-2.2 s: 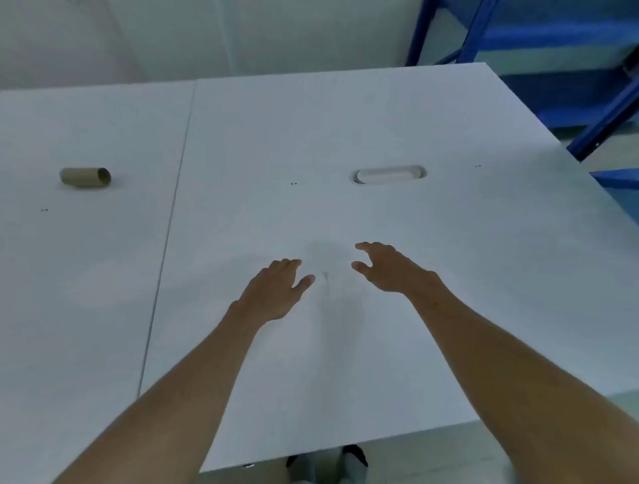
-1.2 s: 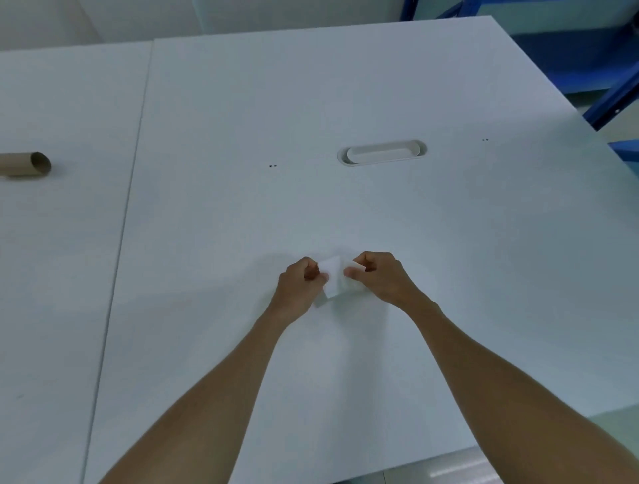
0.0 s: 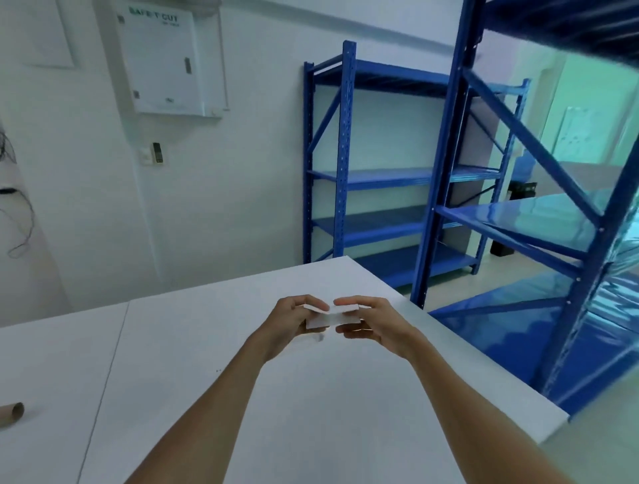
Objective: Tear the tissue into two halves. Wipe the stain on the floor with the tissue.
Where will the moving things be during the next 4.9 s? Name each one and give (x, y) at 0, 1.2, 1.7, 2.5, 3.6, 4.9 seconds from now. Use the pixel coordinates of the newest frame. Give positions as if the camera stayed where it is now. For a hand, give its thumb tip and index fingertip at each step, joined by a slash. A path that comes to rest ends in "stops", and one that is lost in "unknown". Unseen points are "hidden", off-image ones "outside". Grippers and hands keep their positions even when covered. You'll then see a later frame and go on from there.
white tissue: (332, 318) outside hidden outside outside outside
left hand: (310, 315)/(330, 315) outside outside outside outside outside
right hand: (348, 311)/(333, 306) outside unknown

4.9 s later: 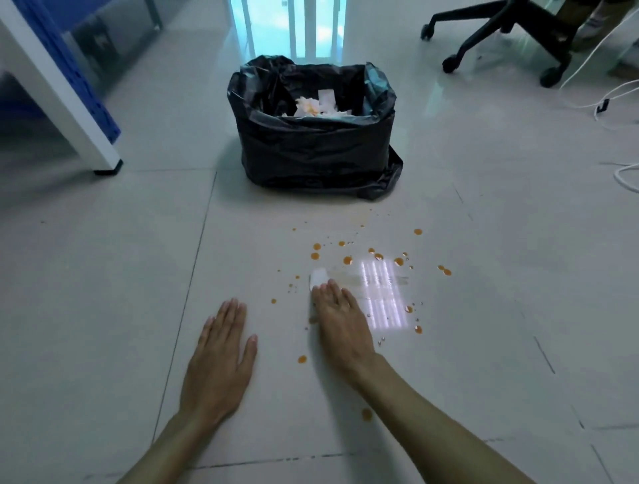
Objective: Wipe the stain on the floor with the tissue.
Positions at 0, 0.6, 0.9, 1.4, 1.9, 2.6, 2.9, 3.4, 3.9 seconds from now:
white tissue: (319, 279) (380, 281) (432, 291) (281, 322) (437, 300) (279, 352) (401, 315) (317, 368) (405, 363)
left hand: (251, 337)/(238, 303) (251, 338)/(238, 302) (252, 345)/(238, 312) (251, 350)/(236, 317) (252, 354)/(237, 320) (247, 362)/(237, 326) (256, 366)/(239, 330) (268, 383)/(248, 342) (267, 383)/(249, 342)
right hand: (328, 310)/(321, 278) (402, 323)/(388, 296) (447, 339)/(433, 321) (305, 389)/(289, 344) (468, 351)/(450, 321) (314, 394)/(292, 366) (428, 365)/(411, 328) (354, 427)/(329, 384) (440, 435)/(413, 379)

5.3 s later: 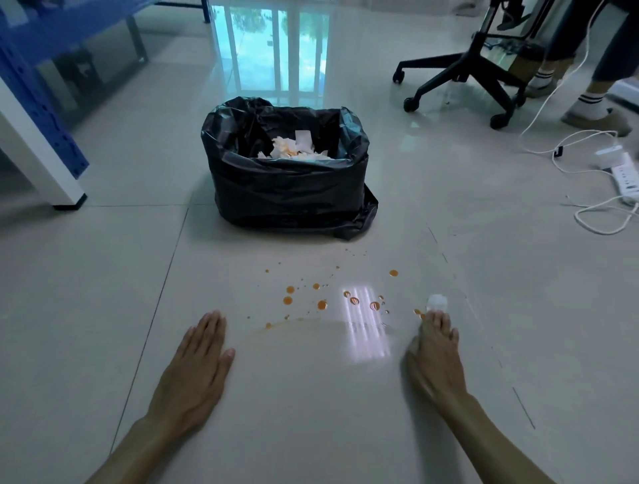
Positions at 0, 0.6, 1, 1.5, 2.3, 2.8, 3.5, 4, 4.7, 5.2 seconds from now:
white tissue: (437, 305) (240, 316) (408, 284) (344, 242) (356, 258) (274, 291) (213, 314) (392, 299) (316, 330) (333, 334)
left hand: (228, 350)/(220, 315) (221, 351)/(219, 318) (220, 336)/(219, 309) (217, 319)/(215, 294) (214, 317)/(211, 287) (214, 327)/(211, 298) (195, 353)/(197, 324) (198, 371)/(193, 336) (196, 385)/(193, 353) (200, 401)/(193, 366)
right hand: (423, 342)/(435, 311) (246, 358)/(248, 332) (390, 314)/(412, 289) (315, 266)/(341, 246) (330, 283)/(355, 263) (276, 333)/(279, 307) (206, 357)/(215, 336) (379, 331)/(399, 308) (320, 376)/(325, 346) (304, 382)/(333, 348)

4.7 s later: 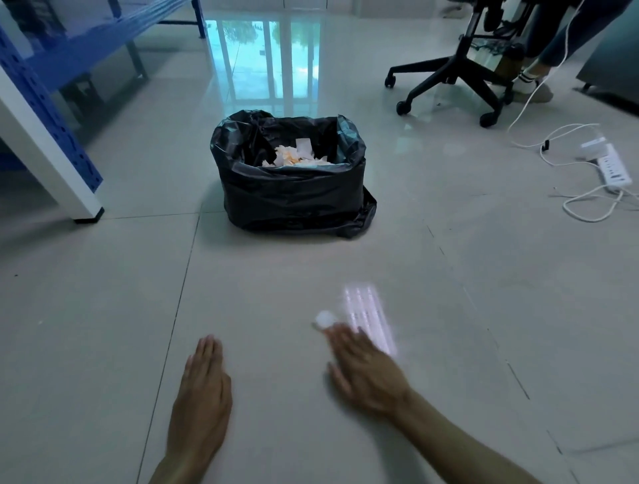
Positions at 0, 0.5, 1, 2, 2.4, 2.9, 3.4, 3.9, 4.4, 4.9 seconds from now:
white tissue: (326, 320) (341, 323) (418, 335) (348, 373) (345, 362) hidden hidden hidden hidden hidden
left hand: (221, 374)/(214, 347) (225, 388)/(216, 358) (235, 407)/(226, 371) (239, 406)/(229, 368) (237, 406)/(226, 369) (238, 406)/(229, 368) (231, 408)/(228, 370) (236, 404)/(223, 366) (234, 402)/(227, 368) (239, 412)/(227, 368)
right hand: (332, 361)/(334, 335) (318, 366)/(342, 337) (407, 375)/(421, 347) (369, 400)/(357, 382) (356, 363)/(349, 365) (333, 383)/(331, 359) (275, 382)/(295, 352) (421, 339)/(438, 316) (298, 410)/(315, 364) (279, 465)/(308, 402)

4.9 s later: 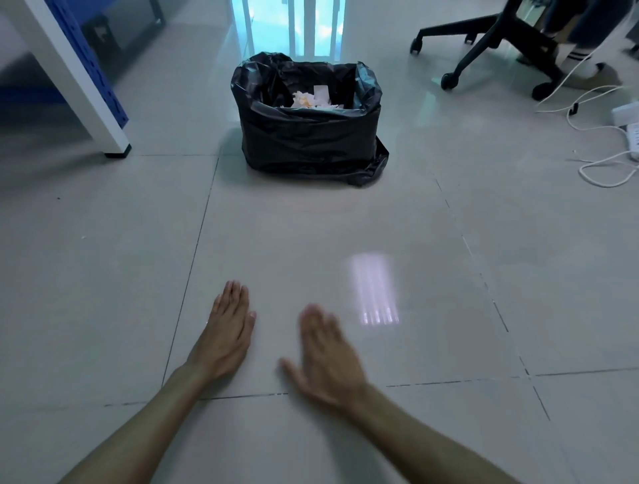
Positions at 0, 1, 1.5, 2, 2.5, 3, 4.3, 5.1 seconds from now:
left hand: (252, 315)/(242, 284) (232, 278)/(229, 265) (247, 255)/(242, 246) (246, 250)/(242, 239) (247, 240)/(239, 220) (243, 240)/(239, 218) (244, 243)/(243, 225) (246, 275)/(245, 258)
right hand: (283, 357)/(311, 317) (241, 303)/(254, 272) (398, 245)/(434, 240) (298, 246)/(310, 234) (347, 216)/(377, 206) (337, 210)/(351, 195) (261, 244)/(272, 224) (257, 297)/(266, 277)

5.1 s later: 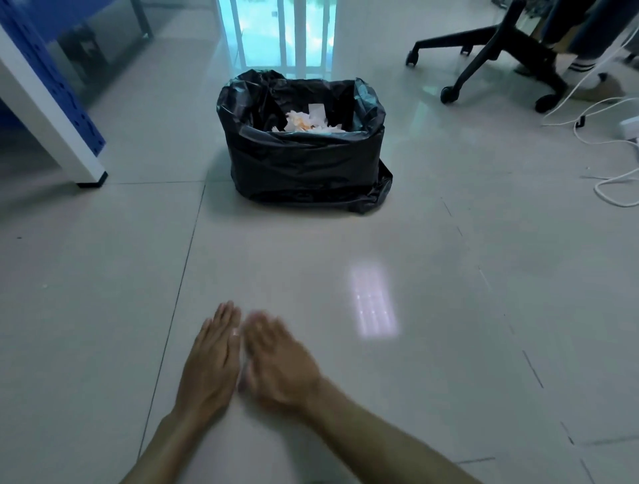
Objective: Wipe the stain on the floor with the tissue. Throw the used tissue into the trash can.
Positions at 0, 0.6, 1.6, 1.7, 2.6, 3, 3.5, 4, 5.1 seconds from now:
white tissue: hidden hidden hidden hidden hidden (316, 250) (339, 223) (349, 99) hidden
trash can with black bag: (303, 141) (303, 141) (303, 141) (303, 141) (303, 141) (303, 141) (304, 139) (304, 186) (309, 170)
left hand: (235, 332)/(235, 306) (240, 353)/(233, 317) (241, 340)/(234, 309) (247, 333)/(243, 305) (259, 293)/(256, 271) (275, 205)/(270, 183) (295, 157)/(287, 127) (301, 219)/(288, 181) (305, 223)/(289, 166)
right hand: (250, 357)/(260, 327) (363, 333)/(377, 319) (302, 309)/(314, 286) (312, 307)/(314, 290) (308, 265)/(313, 261) (329, 264)/(316, 264) (342, 240)/(328, 224) (353, 115)/(349, 91) (341, 203)/(350, 169)

